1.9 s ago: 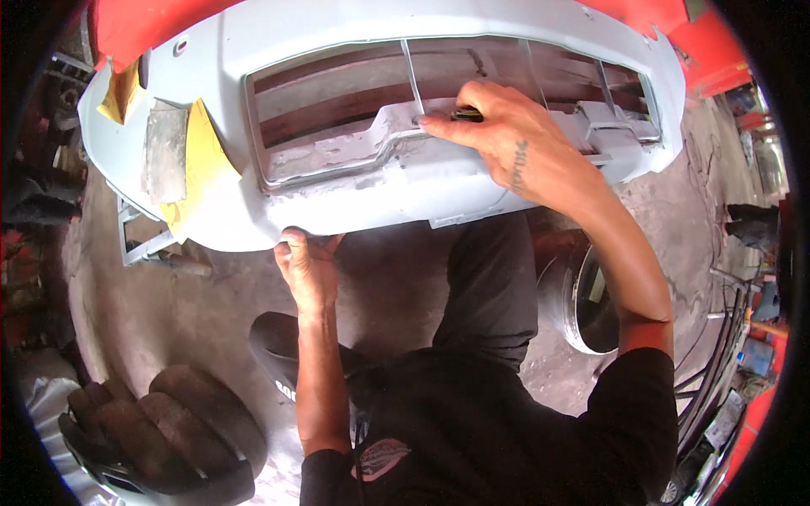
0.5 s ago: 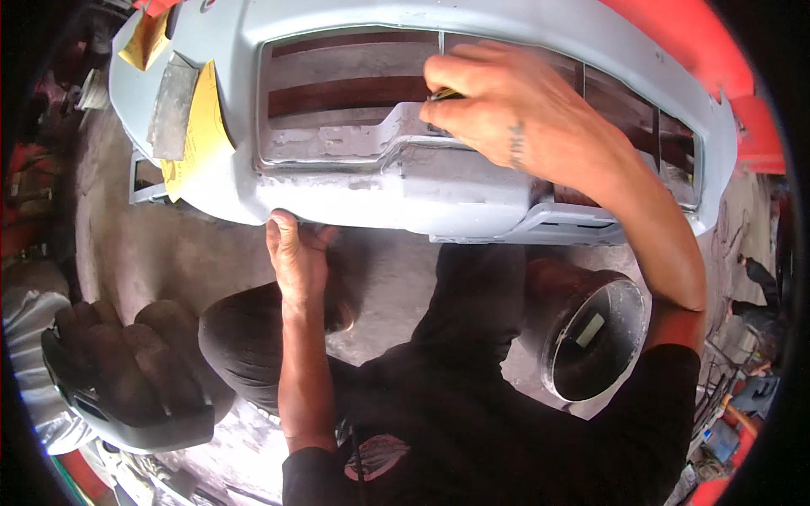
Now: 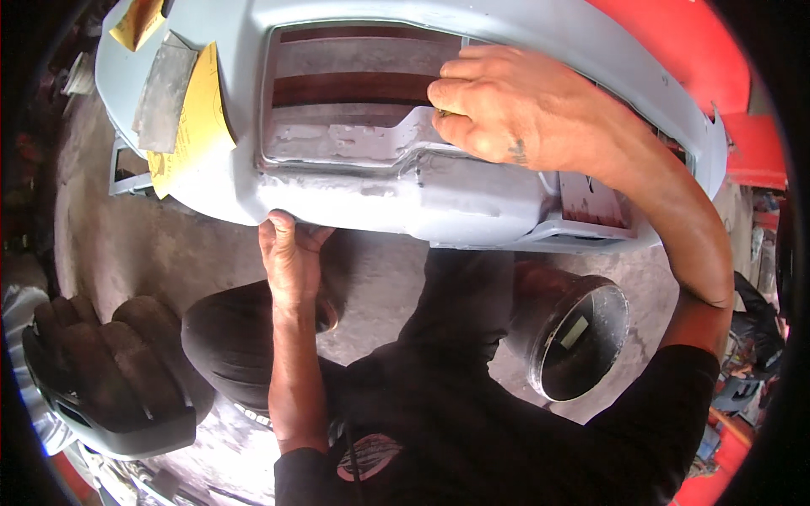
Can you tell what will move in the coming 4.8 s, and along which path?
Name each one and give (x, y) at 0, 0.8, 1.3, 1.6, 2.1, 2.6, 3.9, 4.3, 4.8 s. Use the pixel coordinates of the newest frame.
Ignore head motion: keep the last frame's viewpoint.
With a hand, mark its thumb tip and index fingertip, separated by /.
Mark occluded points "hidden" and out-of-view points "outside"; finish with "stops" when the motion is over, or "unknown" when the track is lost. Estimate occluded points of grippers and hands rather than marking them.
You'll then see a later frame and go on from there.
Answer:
folded dark sandpaper pad: (443, 113) (448, 97) (459, 94) (477, 137) (475, 135) (432, 158) hidden (272, 270) (320, 237)
left hand: (269, 216)/(288, 188) (271, 214)/(283, 184) (273, 214)/(283, 187) (274, 216)/(289, 189) (274, 215)/(288, 188) (277, 214)/(294, 187) (284, 222)/(294, 194) (283, 209)/(301, 203) (299, 229)/(302, 221)
right hand: (450, 123)/(462, 110) (460, 123)/(462, 115) (469, 129)/(449, 121) (490, 166)/(427, 156) (481, 163)/(433, 154) (436, 181)/(396, 172) (297, 273)/(272, 163) (268, 272)/(267, 155) (323, 255)/(288, 189)

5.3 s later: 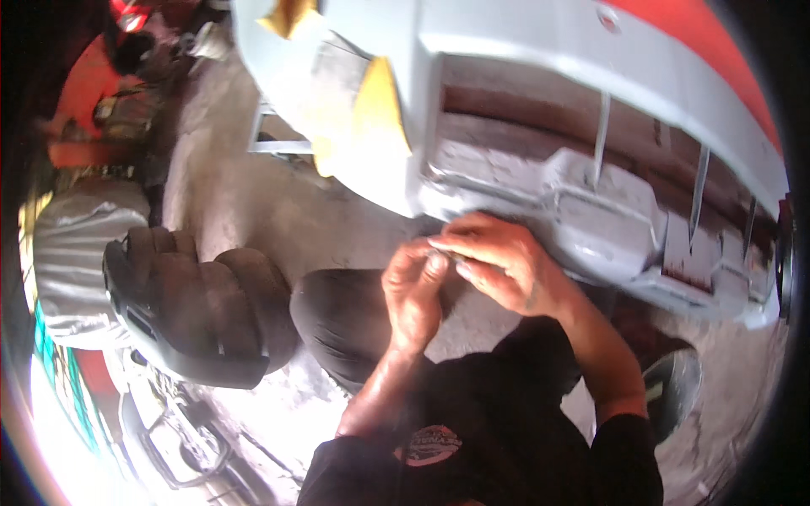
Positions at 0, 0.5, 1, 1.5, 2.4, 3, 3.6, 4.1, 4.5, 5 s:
folded dark sandpaper pad: (445, 256) (435, 239) (435, 247) (419, 243) (400, 181) (410, 166) (401, 153) (401, 159) (414, 153) (410, 157)
left hand: (440, 258)/(436, 248) (414, 239)/(418, 225) (445, 259)/(422, 228) (432, 241)/(428, 236) (421, 171)/(399, 172) (424, 168)/(413, 169) (416, 163)/(404, 162) (422, 165)/(411, 162) (431, 155)/(407, 156) (424, 163)/(406, 169)
right hand: (466, 266)/(438, 243) (457, 263)/(441, 213) (459, 245)/(456, 231) (447, 262)/(444, 250) (497, 192)/(519, 168) (501, 194)/(522, 178) (519, 185)/(522, 178) (515, 186)/(515, 181) (513, 177)/(525, 175) (516, 184)/(528, 184)

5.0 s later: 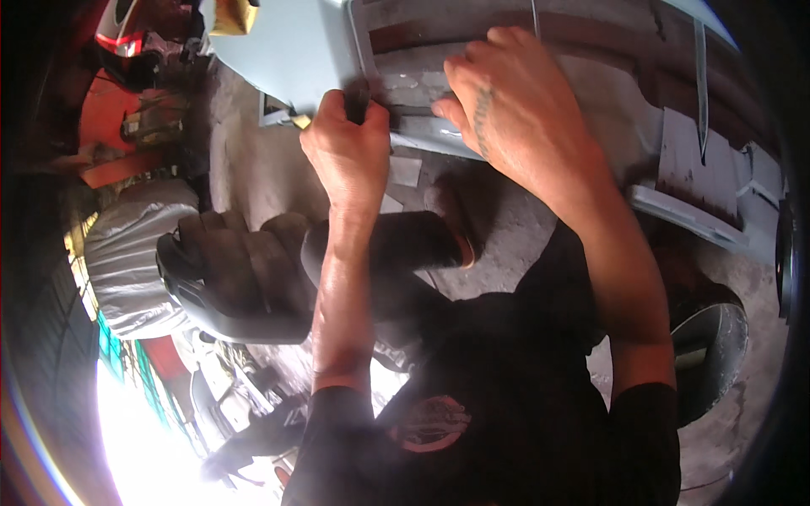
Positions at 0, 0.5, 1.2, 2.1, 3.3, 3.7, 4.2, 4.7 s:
folded dark sandpaper pad: (357, 101) (344, 68) (335, 67) (322, 9) (256, 116) (303, 141) (361, 174) (362, 170)
left hand: (371, 103)/(357, 113) (364, 70)/(346, 78) (354, 52)/(337, 69) (344, 11)/(323, 21) (272, 89)/(270, 90) (352, 164)/(364, 99) (364, 181)/(373, 121) (375, 167)/(362, 130)
right hand: (461, 102)/(469, 98) (448, 104)/(465, 89) (464, 95)/(466, 97) (464, 105)/(462, 100) (457, 101)/(453, 97) (451, 102)/(451, 94) (460, 102)/(454, 77) (454, 104)/(450, 90)

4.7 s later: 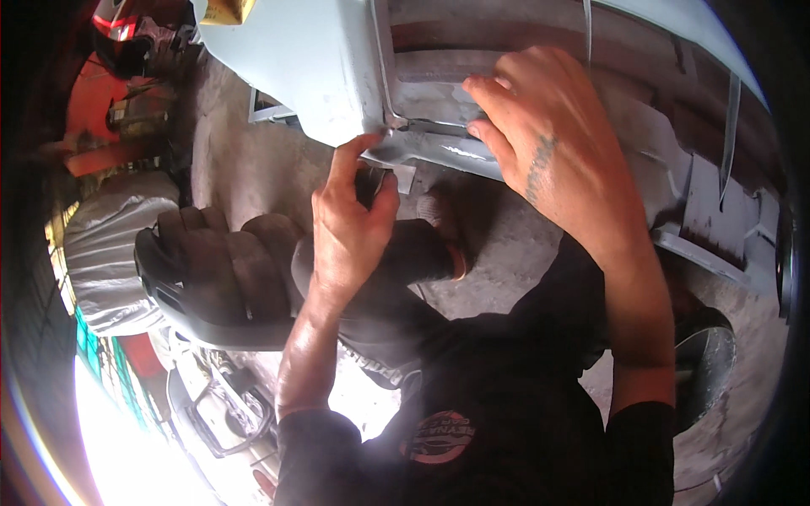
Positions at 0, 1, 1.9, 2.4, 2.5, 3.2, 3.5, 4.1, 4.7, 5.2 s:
folded dark sandpaper pad: (370, 185) (539, 83) (609, 87) (599, 96) (592, 102) (520, 113) (441, 142) (454, 134) (516, 125) (505, 103)
grey and yellow sandpaper sheets: (402, 180) (402, 180) (409, 175) (303, 152) (261, 137) (252, 108) stops
left hand: (385, 182)/(373, 137) (324, 220)/(319, 214) (410, 178)/(400, 170) (300, 153)/(295, 152) (254, 136)/(245, 136) (258, 93)/(234, 85) (343, 44)/(317, 3) outside outside outside
right hand: (493, 121)/(493, 105) (544, 93)/(531, 50) (615, 91)/(618, 58) (598, 112)/(603, 83) (590, 120)/(595, 84) (515, 131)/(501, 89) (453, 153)/(445, 133) (479, 150)/(451, 118) (507, 137)/(509, 110) (485, 119)/(500, 97)

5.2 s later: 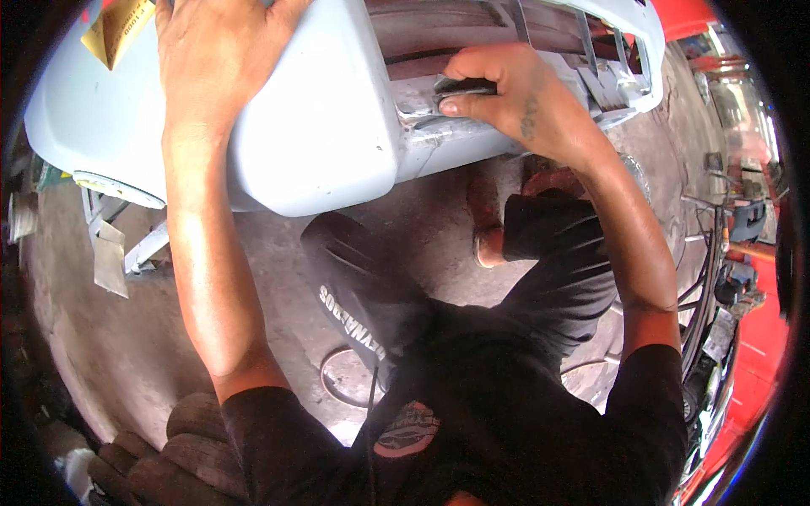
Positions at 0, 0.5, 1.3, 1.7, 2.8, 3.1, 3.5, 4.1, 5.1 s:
folded dark sandpaper pad: (463, 89) (436, 96) (432, 94) (436, 97) (457, 107) (495, 102) (476, 104) (517, 104) (429, 114)
right hand: (451, 108)/(450, 87) (436, 108)/(437, 87) (434, 104)/(443, 92) (435, 116)/(432, 91) (461, 114)/(451, 94) (495, 112)/(485, 93) (480, 111)/(472, 93) (506, 107)/(498, 89) (455, 114)/(440, 98)

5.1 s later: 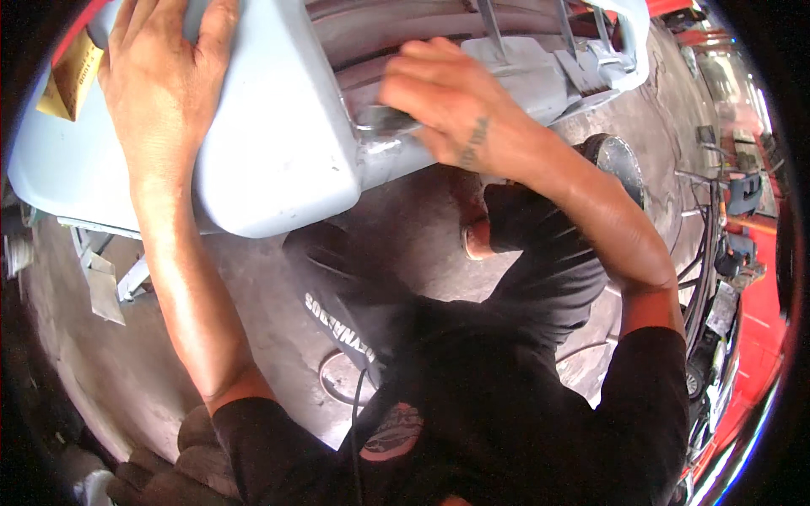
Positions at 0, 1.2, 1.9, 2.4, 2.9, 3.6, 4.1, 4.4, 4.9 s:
folded dark sandpaper pad: (383, 120) (373, 154) (374, 152) (433, 120) (495, 103) (515, 89) (519, 66) (517, 89) (510, 93)
left hand: outside outside outside outside outside (224, 1)/outside (218, 1)/outside outside (201, 2)/outside
right hand: (412, 115)/(392, 103) (403, 183)/(389, 151) (412, 167)/(393, 140) (461, 148)/(450, 125) (518, 134)/(493, 98) (499, 85)/(512, 79) (508, 60)/(532, 69) (500, 91)/(524, 101) (499, 83)/(525, 90)

